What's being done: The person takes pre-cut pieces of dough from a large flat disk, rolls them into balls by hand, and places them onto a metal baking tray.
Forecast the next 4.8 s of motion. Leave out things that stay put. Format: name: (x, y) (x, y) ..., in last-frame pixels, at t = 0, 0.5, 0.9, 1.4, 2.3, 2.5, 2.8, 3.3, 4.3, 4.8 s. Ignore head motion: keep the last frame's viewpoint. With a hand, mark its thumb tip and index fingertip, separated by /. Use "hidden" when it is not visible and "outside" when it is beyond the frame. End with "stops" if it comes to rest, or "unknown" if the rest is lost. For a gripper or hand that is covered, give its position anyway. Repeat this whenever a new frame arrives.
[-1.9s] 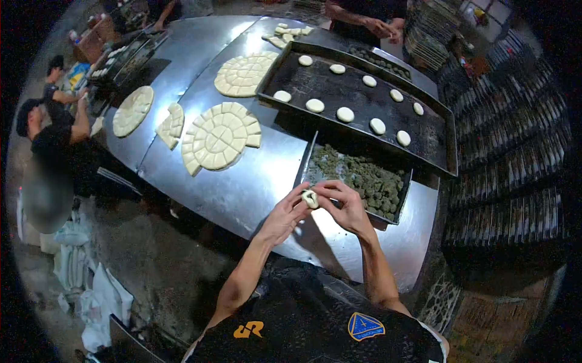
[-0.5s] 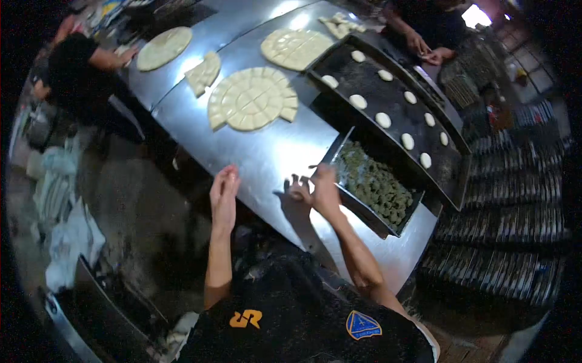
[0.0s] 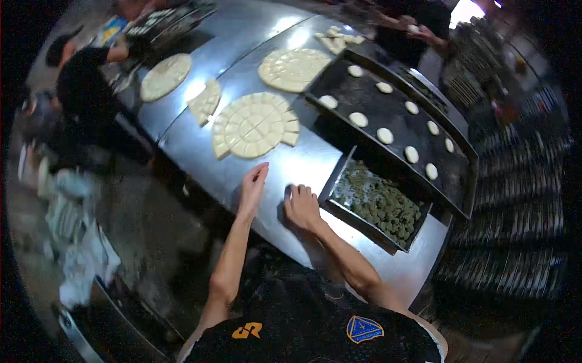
dough piece: (387, 211) (449, 203) (451, 199) (453, 194) stops
dough piece: (290, 138) (292, 138) (310, 166) (326, 182) (366, 224) (363, 220) (360, 217) (344, 212) (296, 214) (315, 177)
green filling lump: hidden hidden hidden hidden (383, 223) (363, 220) hidden hidden hidden hidden
left hand: (261, 167)/(265, 168) (301, 138)/(291, 137) (308, 168)/(301, 160) (323, 182)/(319, 171) (367, 215)/(366, 220) (362, 217)/(362, 219) (361, 218)/(363, 214) (340, 216)/(346, 207) (267, 197)/(266, 189) (216, 188)/(219, 184)
right hand: (286, 199)/(292, 190) (449, 205)/(452, 203) (445, 178)/(449, 177) (414, 173)/(422, 165) (383, 230)/(390, 222) (368, 232)/(375, 218) (366, 227)/(369, 215) (351, 223)/(353, 210) (298, 211)/(299, 209) (279, 189)/(285, 180)

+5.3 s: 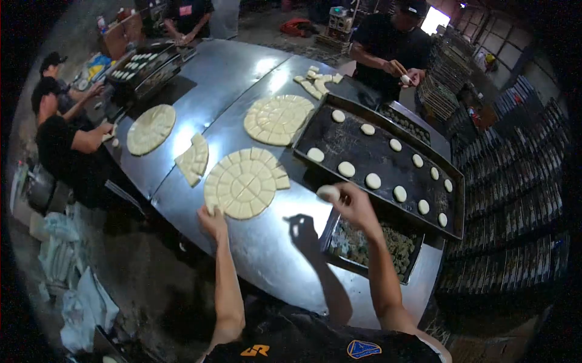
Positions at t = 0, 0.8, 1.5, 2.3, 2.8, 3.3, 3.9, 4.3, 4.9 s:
dough piece: (328, 192) (331, 133) stops
dough piece: (212, 209) (325, 247) (336, 269) (363, 252) (356, 263) (342, 263) (304, 268) (291, 277) (294, 268)
green filling lump: hidden hidden hidden (363, 250) (356, 260) hidden hidden hidden hidden
left hand: (216, 206)/(207, 206) (321, 252)/(318, 239) (336, 266)/(335, 263) (358, 247)/(360, 245) (351, 265)/(353, 249) (332, 257)/(338, 251) (300, 259)/(305, 253) (222, 278)/(223, 270) (215, 195)/(211, 200)
right hand: (331, 200)/(333, 192) (328, 253)/(327, 245) (378, 250)/(384, 244) (363, 264)/(368, 248) (363, 262)/(364, 252) (345, 265)/(345, 257) (308, 269)/(308, 263) (293, 242)/(298, 230) (298, 273)/(297, 262)

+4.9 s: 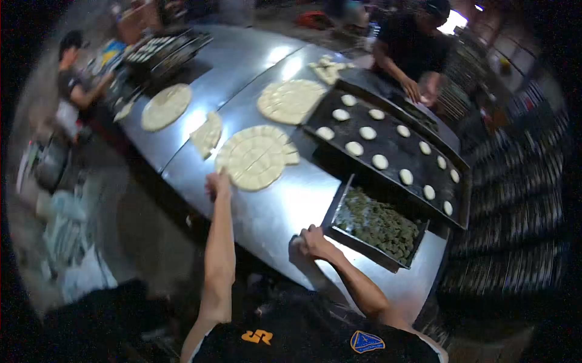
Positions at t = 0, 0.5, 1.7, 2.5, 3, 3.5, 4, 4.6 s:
dough piece: (298, 242) (396, 140) (393, 145) stops
dough piece: (220, 172) (226, 208) (347, 231) (353, 228) (335, 233) (321, 230) (304, 234) hidden
left hand: (226, 168)/(221, 173) (229, 207)/(227, 205) (347, 229)/(347, 231) (355, 231)/(356, 226) (338, 235)/(343, 227) (317, 225)/(324, 222) (299, 231)/(301, 224) (222, 229)/(224, 225)
right hand: (301, 247)/(301, 236) (391, 143)/(395, 140) (389, 238)/(396, 234) (362, 238)/(364, 226) (343, 247)/(344, 232) (329, 236)/(330, 230) (308, 237)/(308, 233) (282, 222)/(287, 216)

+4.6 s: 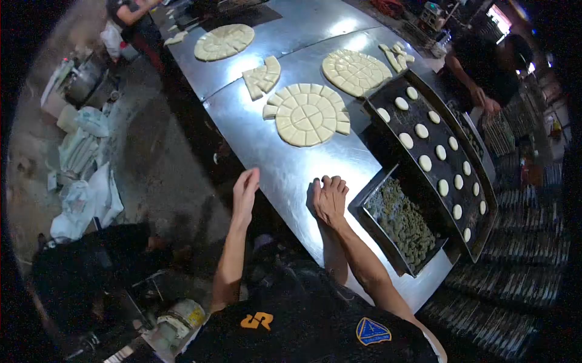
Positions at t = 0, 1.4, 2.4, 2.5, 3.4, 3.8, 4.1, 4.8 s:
dough piece: (269, 112) (391, 212) (402, 229) (410, 230) (420, 232) (414, 224) (407, 219) (360, 210)
left hand: (254, 174)/(257, 171) (372, 211)/(376, 200) (391, 219)/(388, 222) (397, 225)/(394, 226) (395, 223)/(398, 214) (386, 208)/(389, 206) (385, 204)/(386, 200) (344, 191)/(352, 188)
right hand: (316, 186)/(323, 182) (388, 222)/(390, 213) (406, 237)/(412, 230) (397, 234)/(404, 229) (406, 233)/(411, 223) (398, 223)/(405, 214) (393, 217)/(398, 209) (355, 206)/(358, 199)

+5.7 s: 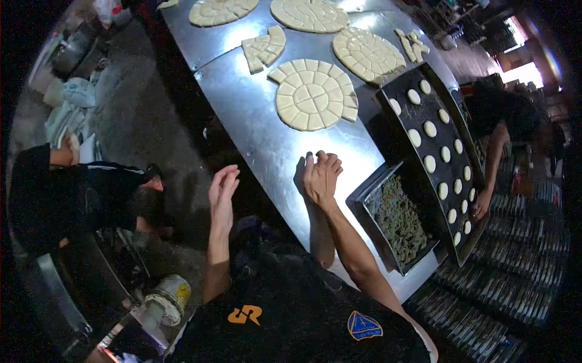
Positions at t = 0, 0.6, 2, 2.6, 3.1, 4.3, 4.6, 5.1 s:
dough piece: (354, 172) (352, 155) (334, 183) stops
blue plastic bottle: hidden hidden (502, 344) (502, 344) (502, 344) (510, 341) (522, 323) (537, 280)
left hand: (231, 173)/(234, 166) (286, 127)/(289, 127) (375, 353)/(375, 350) (414, 358)/(414, 356) (458, 348)/(459, 346) (508, 341)/(513, 336) (520, 322)/(525, 316) (535, 280)/(539, 273)
right hand: (310, 159)/(319, 153) (357, 162)/(361, 150) outside/(331, 361) outside/(372, 362) (404, 356)/(402, 354) (487, 355)/(488, 352) (488, 343)/(494, 336) (496, 343)/(497, 342)

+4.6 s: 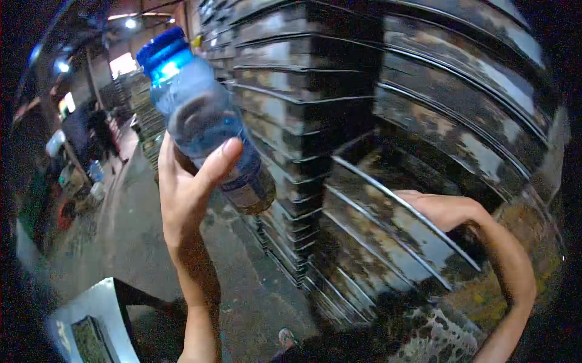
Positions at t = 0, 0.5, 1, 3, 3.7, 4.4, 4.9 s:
blue plastic bottle: (207, 125) (134, 125) (194, 68) hidden hidden hidden hidden
left hand: (233, 137)/(207, 106) (147, 129)/(137, 121) (205, 69)/(194, 66) unknown
right hand: (407, 238)/(383, 209) (406, 245)/(410, 204) (368, 169)/(380, 177) unknown

